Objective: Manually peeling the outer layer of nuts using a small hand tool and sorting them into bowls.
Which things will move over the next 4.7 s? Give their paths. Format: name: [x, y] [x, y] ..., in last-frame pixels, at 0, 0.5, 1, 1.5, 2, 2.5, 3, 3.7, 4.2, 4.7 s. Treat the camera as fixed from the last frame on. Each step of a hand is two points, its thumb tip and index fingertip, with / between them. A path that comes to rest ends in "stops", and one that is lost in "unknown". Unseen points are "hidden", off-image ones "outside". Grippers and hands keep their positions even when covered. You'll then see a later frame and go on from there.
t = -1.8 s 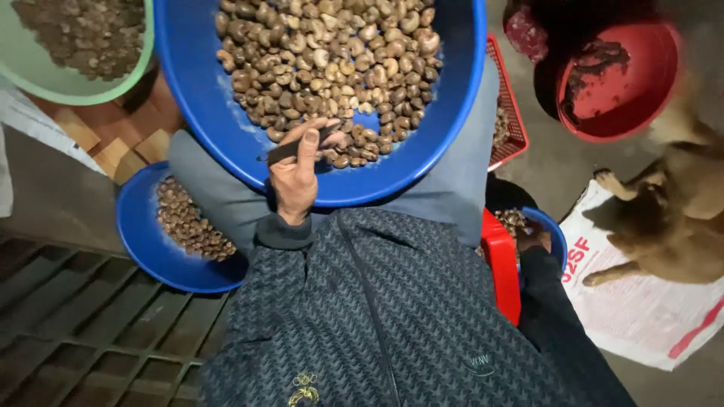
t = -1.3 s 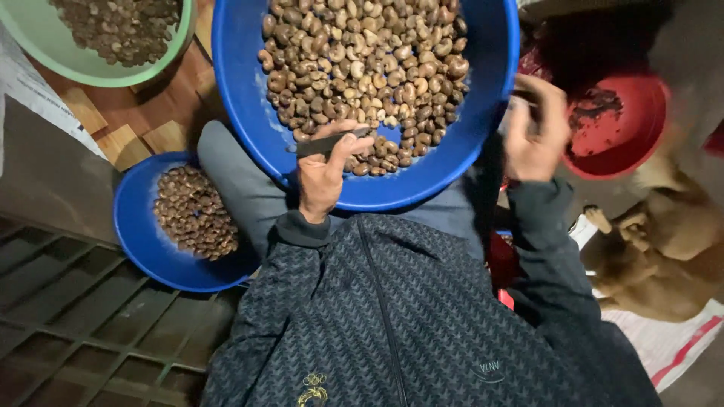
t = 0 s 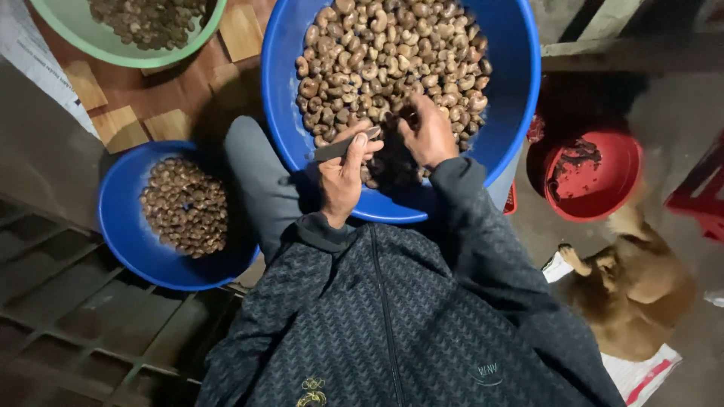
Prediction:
small dark peeling knife: [345, 145] [349, 145] [351, 144] [353, 150] [359, 158] [359, 159] [355, 157] [360, 161] stops
cashew nut: hidden hidden hidden [444, 101] [391, 142] [394, 149] stops
left hand: [360, 140]/[368, 126] [365, 141]/[373, 129] [367, 141]/[375, 128] [370, 145]/[379, 134] [385, 150]/[391, 141] [384, 153]/[392, 146] [378, 149]/[388, 142] [382, 152]/[395, 144] [395, 163]/[402, 153] [390, 159]/[398, 149]
right hand: [403, 120]/[407, 99] [462, 108]/[466, 103] [460, 109]/[463, 107] [439, 109]/[442, 102] [400, 148]/[399, 129] [396, 158]/[397, 137] [395, 158]/[397, 138] [397, 158]/[405, 146] [403, 160]/[410, 148] [407, 155]/[405, 142]

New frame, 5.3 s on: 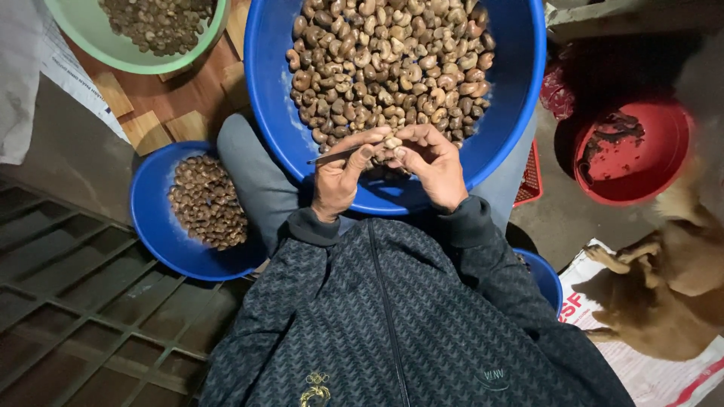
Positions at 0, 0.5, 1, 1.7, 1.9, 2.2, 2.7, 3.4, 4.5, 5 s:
small dark peeling knife: [346, 153] [350, 154] [349, 154] [352, 154] [348, 148] [352, 146] [350, 149] [341, 148] [338, 147] [323, 145]
cashew nut: [393, 144] [394, 143] [396, 145] [394, 145] [434, 141] [553, 182] hidden hidden hidden hidden
left hand: [371, 146]/[380, 136] [374, 146]/[384, 140] [376, 148]/[383, 143] [376, 146]/[385, 138] [370, 144]/[380, 138] [371, 141]/[379, 136] [370, 143]/[378, 132] [360, 142]/[369, 134] [357, 142]/[367, 132] [339, 134]/[347, 124]
right hand: [399, 150]/[399, 134] [397, 151]/[400, 132] [398, 152]/[401, 132] [397, 152]/[404, 131] [440, 140]/[438, 125] [598, 172]/[568, 166] [522, 243]/[519, 248] [552, 165]/[549, 138] [414, 130]/[414, 115] [362, 145]/[367, 139]

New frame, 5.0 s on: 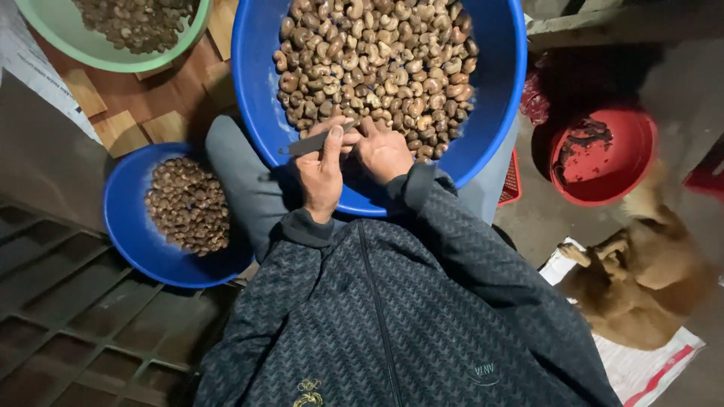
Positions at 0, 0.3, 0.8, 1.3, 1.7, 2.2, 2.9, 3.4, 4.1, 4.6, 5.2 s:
small dark peeling knife: [319, 140] [323, 140] [339, 148] [345, 153] stops
cashew nut: hidden [359, 131] [376, 136] [381, 140] stops
left hand: [336, 129]/[343, 120] [339, 130]/[348, 118] [366, 140]/[374, 131] [373, 146]/[380, 138] [376, 151]/[381, 142] [365, 141]/[374, 135] [366, 144]/[374, 140] [367, 145]/[376, 138] stops
right hand: [353, 144]/[359, 138] [366, 138]/[367, 127] [377, 139]/[375, 118] [382, 150]/[381, 123] [382, 152]/[391, 126] [380, 154]/[388, 131] [378, 156]/[390, 145] [377, 155]/[393, 143] [383, 148]/[391, 140] [388, 145]/[386, 135] [385, 144]/[381, 133]

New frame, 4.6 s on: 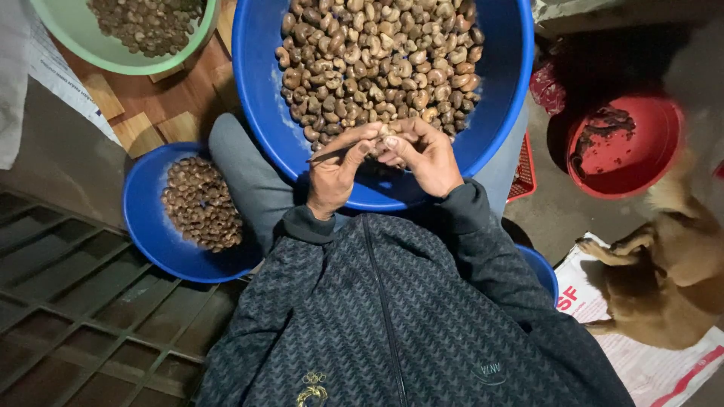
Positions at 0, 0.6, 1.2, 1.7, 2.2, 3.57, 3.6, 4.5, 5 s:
right hand: [390, 140]/[389, 129] [388, 140]/[383, 128] [388, 141]/[386, 114] [388, 146]/[387, 123] [392, 148]/[389, 123] [392, 149]/[382, 126] [391, 149]/[382, 126] [393, 145]/[389, 125] [394, 144]/[390, 124]

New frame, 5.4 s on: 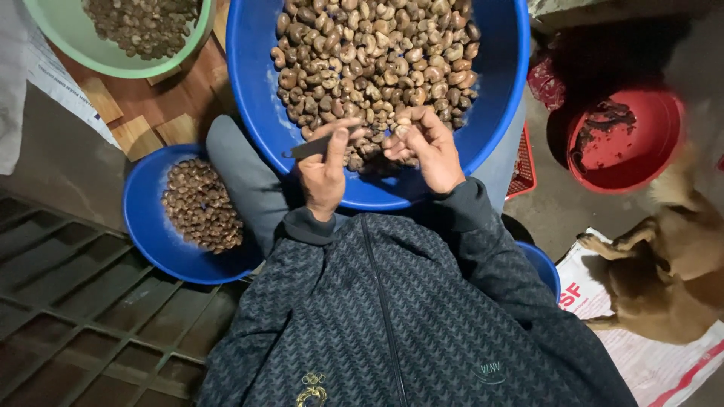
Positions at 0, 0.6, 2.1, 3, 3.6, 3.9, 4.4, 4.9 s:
small dark peeling knife: [322, 142] [329, 141] [317, 148] [315, 149] [312, 170] [310, 167] [317, 167] [309, 165]
cashew nut: hidden hidden hidden [402, 92] [365, 141] stops
left hand: [340, 130]/[351, 122] [348, 132]/[356, 124] [350, 135]/[354, 128] [340, 137]/[346, 128] [341, 149]/[348, 140] [335, 149]/[346, 139] [343, 152]/[350, 144] [337, 151]/[346, 142]
right hand: [404, 130]/[401, 119] [546, 185]/[547, 181] [448, 76]/[447, 69] [402, 107]/[405, 94] [375, 143]/[379, 127] [379, 144]/[379, 128] [375, 149]/[375, 127] [376, 149]/[376, 128]

